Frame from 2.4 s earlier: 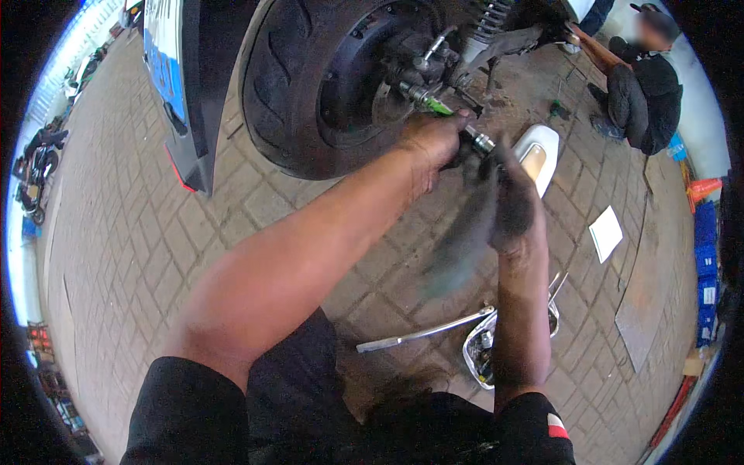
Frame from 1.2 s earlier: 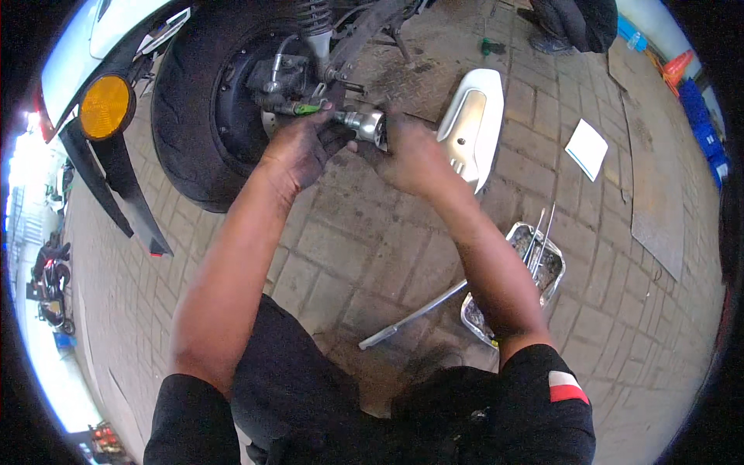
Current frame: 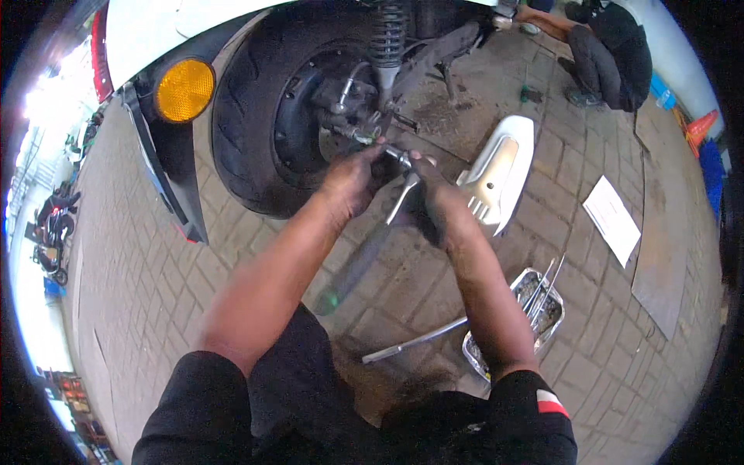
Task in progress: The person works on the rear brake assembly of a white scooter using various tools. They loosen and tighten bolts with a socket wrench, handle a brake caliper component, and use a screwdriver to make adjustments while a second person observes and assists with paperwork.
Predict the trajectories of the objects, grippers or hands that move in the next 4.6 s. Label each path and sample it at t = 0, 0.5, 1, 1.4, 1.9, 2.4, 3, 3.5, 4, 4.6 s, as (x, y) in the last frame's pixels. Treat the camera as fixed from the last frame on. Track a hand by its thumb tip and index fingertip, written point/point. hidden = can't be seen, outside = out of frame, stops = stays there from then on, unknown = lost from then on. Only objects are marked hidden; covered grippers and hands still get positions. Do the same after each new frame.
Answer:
ratchet wrench with dark handle: (374, 238) (398, 232) (423, 192) (425, 183) (425, 186) (431, 227) (497, 239) (507, 302) hidden hidden
socket extension with green band: (377, 144) (381, 136) (379, 136) (376, 138) (376, 142) (389, 154) (380, 195) (404, 200) (381, 153) (389, 140)
left hand: (381, 134)/(393, 139) (391, 135)/(400, 140) (392, 131)/(398, 130) (389, 135)/(399, 139) (385, 131)/(392, 134) (372, 145)/(389, 148) (376, 171)/(387, 173) (401, 189)/(409, 195) (382, 141)/(389, 139) (396, 123)/(381, 131)
right hand: (411, 152)/(405, 163) (416, 165)/(423, 161) (410, 172)/(424, 146) (414, 172)/(422, 148) (407, 186)/(424, 159) (452, 167)/(429, 165) (519, 182)/(508, 169) (531, 268)/(541, 272) (416, 168)/(413, 174) (428, 149)/(416, 161)

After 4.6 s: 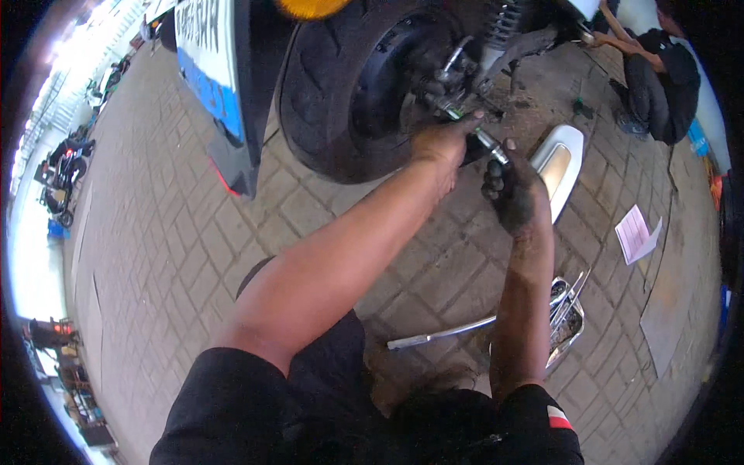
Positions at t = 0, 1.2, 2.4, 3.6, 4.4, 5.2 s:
socket extension with green band: (470, 126) (461, 124) (456, 126) (433, 173) (443, 193) (488, 113)
small dark bolt: hidden hidden hidden hidden (553, 188) (569, 183)
left hand: (482, 110)/(455, 115) (444, 109)/(445, 113) (459, 109)/(469, 116) (438, 139)/(444, 138) (452, 165)/(449, 171) (480, 88)/(491, 99)
right hand: (512, 144)/(496, 153) (490, 137)/(489, 141) (484, 156)/(484, 141) (427, 112)/(425, 101) (548, 183)/(551, 179) (518, 149)/(516, 142)

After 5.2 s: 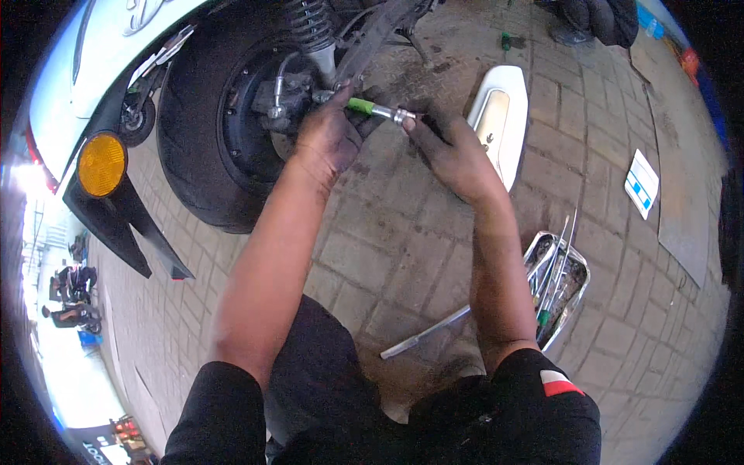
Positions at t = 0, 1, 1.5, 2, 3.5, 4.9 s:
socket extension with green band: (365, 107) (359, 92) (393, 89) (376, 92) (370, 89) (356, 95)
left hand: (349, 85)/(370, 89) (357, 92)/(367, 95) (381, 77)/(402, 87) (373, 75)/(392, 87) (360, 78)/(381, 84) (370, 103)/(385, 94)
right hand: (405, 131)/(411, 121) (392, 87)/(395, 111) (414, 94)/(427, 96) (403, 85)/(411, 97) (392, 105)/(399, 90) (346, 106)/(335, 76)

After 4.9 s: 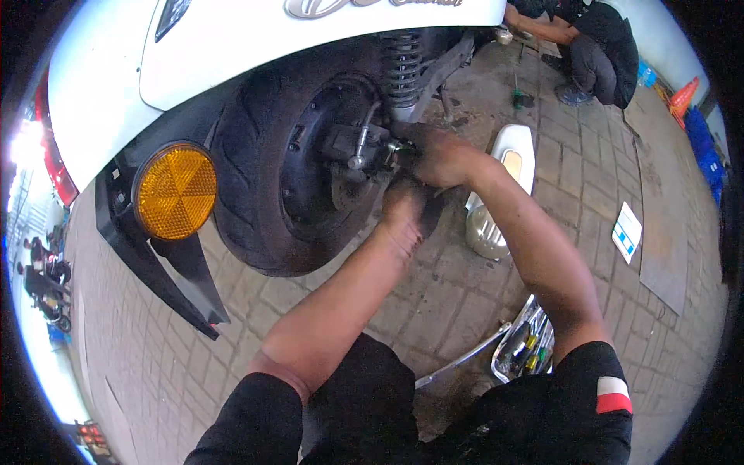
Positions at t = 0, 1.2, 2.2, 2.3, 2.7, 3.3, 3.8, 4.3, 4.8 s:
socket extension with green band: (407, 151) (442, 200) (431, 234) (441, 238) (523, 300) hidden hidden hidden hidden
small dark bolt: hidden (408, 144) (509, 197) stops
black brake caliper: (353, 148) (353, 148) (353, 148) (353, 148) (353, 148) (353, 148) (371, 133) (390, 118) (410, 104)
left hand: (422, 162)/(432, 155) (442, 181)/(444, 171) (425, 251)/(420, 241) (432, 255)/(423, 244) (475, 268)/(470, 245) (407, 227)/(387, 204) (285, 159)/(253, 147) (285, 184)/(267, 164) (276, 185)/(247, 177)
right hand: (409, 166)/(395, 131) (428, 164)/(434, 150) (515, 189)/(516, 176) (495, 208)/(495, 187) (536, 310)/(538, 295) (538, 294)/(536, 277) (340, 165)/(348, 141) (358, 127)/(367, 115) (455, 75)/(414, 59)

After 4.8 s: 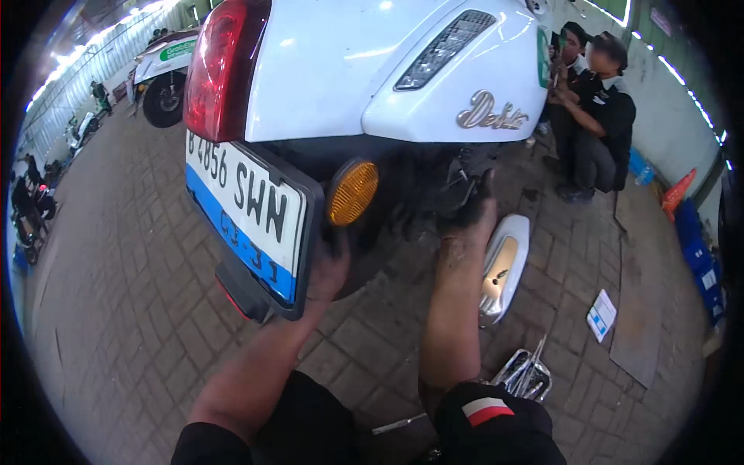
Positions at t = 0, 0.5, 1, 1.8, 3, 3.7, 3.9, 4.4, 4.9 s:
black brake caliper: (456, 186) (466, 186) (465, 195) (446, 243) (492, 221) (487, 212) (490, 214) (488, 220) (485, 232)
long yellow-handled screwdriver: hidden hidden hidden (504, 400) (581, 349) (526, 350) (528, 354) (529, 348) (537, 347)
left hand: (343, 219)/(320, 204) (351, 211)/(327, 193) (438, 190)/(462, 194) (444, 224)/(461, 209) (463, 196)/(482, 194) (462, 193)/(482, 194) (465, 193)/(484, 192) (470, 199)/(482, 200) (480, 214)/(481, 213)
right hand: (493, 173)/(468, 153) (489, 178)/(475, 153) (511, 192)/(487, 173) (510, 395)/(513, 396) (565, 401)/(582, 378) (533, 390)/(536, 368) (544, 386)/(535, 367) (524, 388)/(540, 359) (539, 395)/(543, 376)

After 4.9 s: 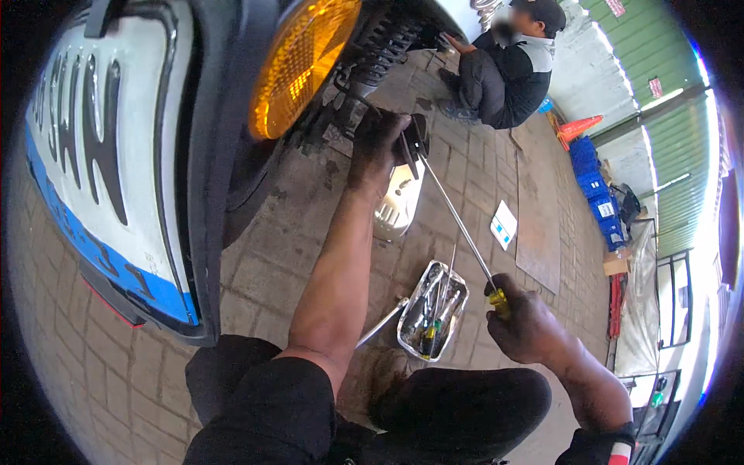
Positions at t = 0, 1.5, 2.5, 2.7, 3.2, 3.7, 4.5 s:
black brake caliper: (408, 139) (406, 142) (391, 140) (379, 134) (347, 129) (335, 136) (369, 163)
long yellow-handled screwdriver: (484, 267) (488, 268) (467, 275) (467, 312) (448, 320) stops
left hand: (405, 119)/(402, 118) (402, 123)/(401, 115) (372, 109)/(392, 109) (352, 105)/(385, 105) (351, 103)/(369, 95) (334, 105)/(354, 102) (352, 132)/(375, 134)
right hand: (498, 318)/(497, 297) (508, 319)/(505, 295) (483, 318)/(484, 301) (463, 332)/(467, 324) (445, 321)/(456, 314) (414, 338)/(415, 339) (443, 260)/(434, 253)

